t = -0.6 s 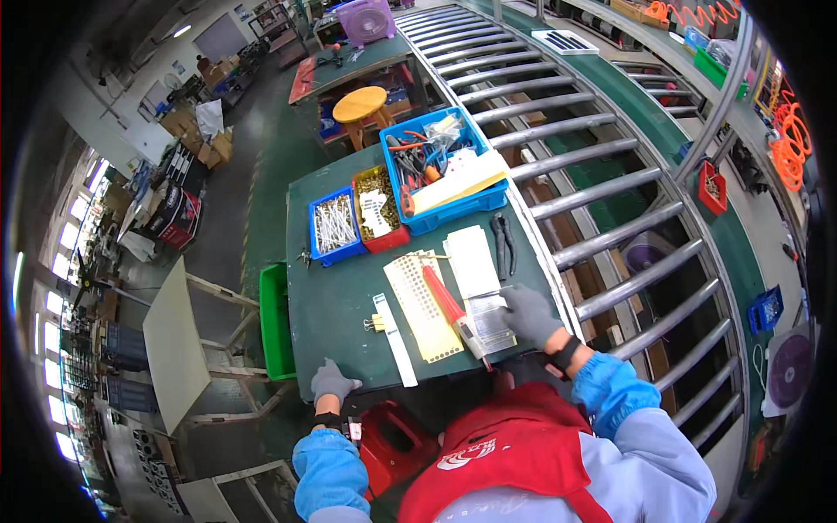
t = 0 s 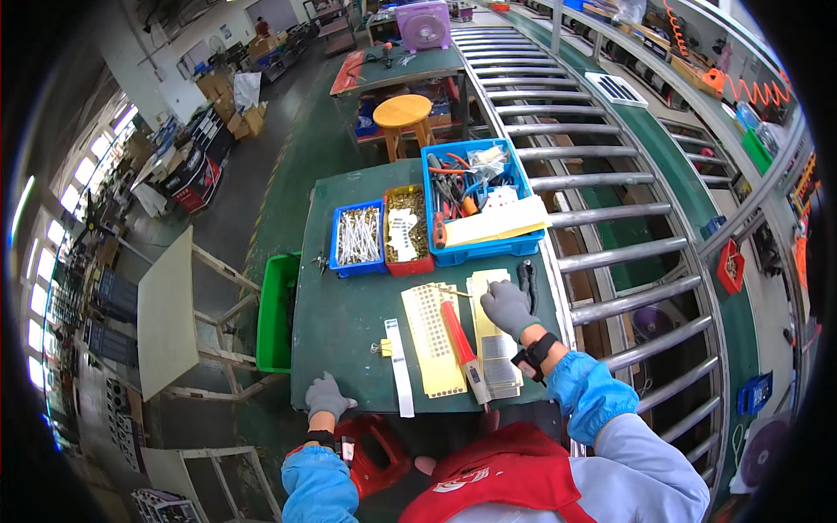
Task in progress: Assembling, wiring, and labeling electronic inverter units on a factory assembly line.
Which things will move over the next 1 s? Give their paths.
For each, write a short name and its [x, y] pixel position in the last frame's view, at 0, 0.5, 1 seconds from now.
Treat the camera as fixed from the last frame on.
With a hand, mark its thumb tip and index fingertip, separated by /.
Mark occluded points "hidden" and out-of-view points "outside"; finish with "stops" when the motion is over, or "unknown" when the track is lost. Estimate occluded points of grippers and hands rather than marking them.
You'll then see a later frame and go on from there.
right hand: [483, 299]/[489, 298] [469, 299]/[466, 293] [466, 310]/[460, 303]

